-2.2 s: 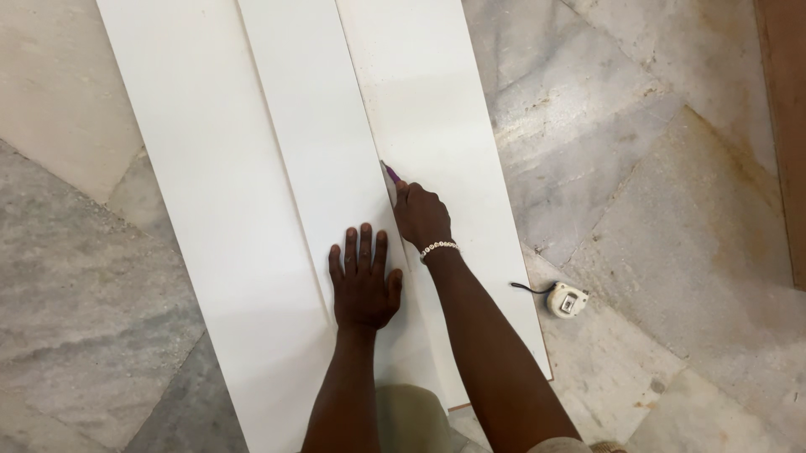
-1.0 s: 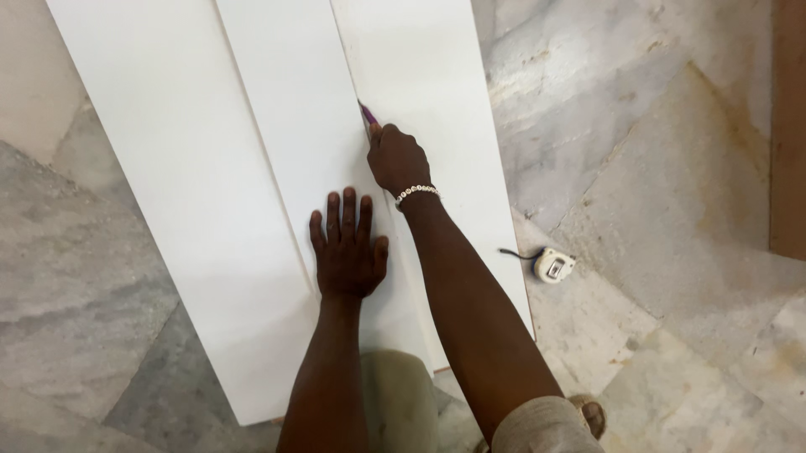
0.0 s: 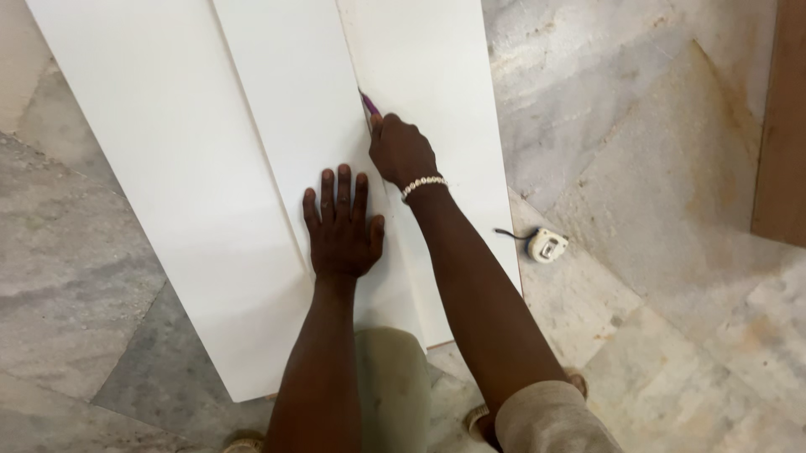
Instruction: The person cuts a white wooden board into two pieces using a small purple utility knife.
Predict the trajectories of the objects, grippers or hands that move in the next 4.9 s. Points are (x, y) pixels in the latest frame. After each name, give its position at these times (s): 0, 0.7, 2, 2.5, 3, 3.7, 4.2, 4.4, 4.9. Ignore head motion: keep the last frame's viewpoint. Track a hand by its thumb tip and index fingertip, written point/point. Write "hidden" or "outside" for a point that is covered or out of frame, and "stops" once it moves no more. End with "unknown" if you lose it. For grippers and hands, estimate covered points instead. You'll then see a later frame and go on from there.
small purple utility knife: (370, 107) (384, 159) (398, 220) (406, 219) (371, 107) (382, 132) (389, 170) (399, 167) (402, 226)
right hand: (376, 116)/(385, 138) (390, 174)/(399, 190) (403, 230)/(413, 243) (415, 220)/(427, 238) (378, 117)/(381, 143) (387, 140)/(394, 160) (397, 182)/(407, 195) (400, 184)/(413, 200) (407, 236)/(416, 248)

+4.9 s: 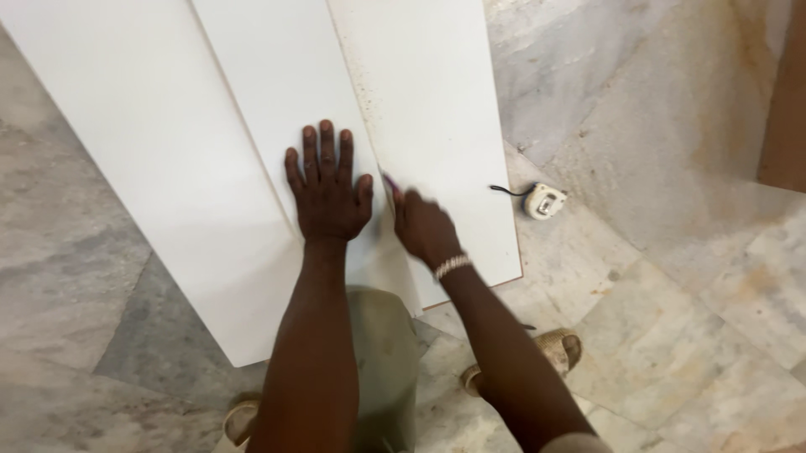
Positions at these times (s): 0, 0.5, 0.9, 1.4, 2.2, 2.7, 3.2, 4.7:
small purple utility knife: (392, 185) (375, 131) (404, 224) (389, 172) (387, 173) (416, 213) (384, 150) (430, 293)
left hand: (366, 173)/(344, 131) (366, 173)/(344, 131) (368, 171)/(348, 129) (370, 172)/(348, 130) (368, 170)/(347, 129) (367, 175)/(345, 133) (369, 172)/(347, 130) (404, 269)/(379, 176)
right hand: (397, 195)/(408, 208) (381, 138)/(390, 161) (409, 232)/(419, 246) (396, 183)/(403, 203) (393, 182)/(403, 202) (422, 225)/(434, 239) (390, 161)/(400, 177) (432, 301)/(440, 304)

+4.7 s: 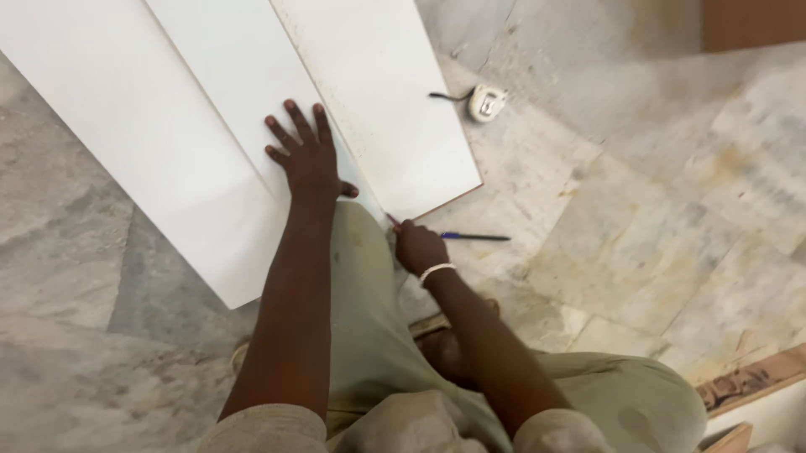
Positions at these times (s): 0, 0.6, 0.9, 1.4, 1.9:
small purple utility knife: (394, 223) (361, 170) (365, 178) (350, 136) (370, 185)
right hand: (396, 229)/(407, 233) (365, 177)/(377, 186) (368, 187)/(380, 193) (357, 137)/(366, 160) (368, 185)/(384, 195)

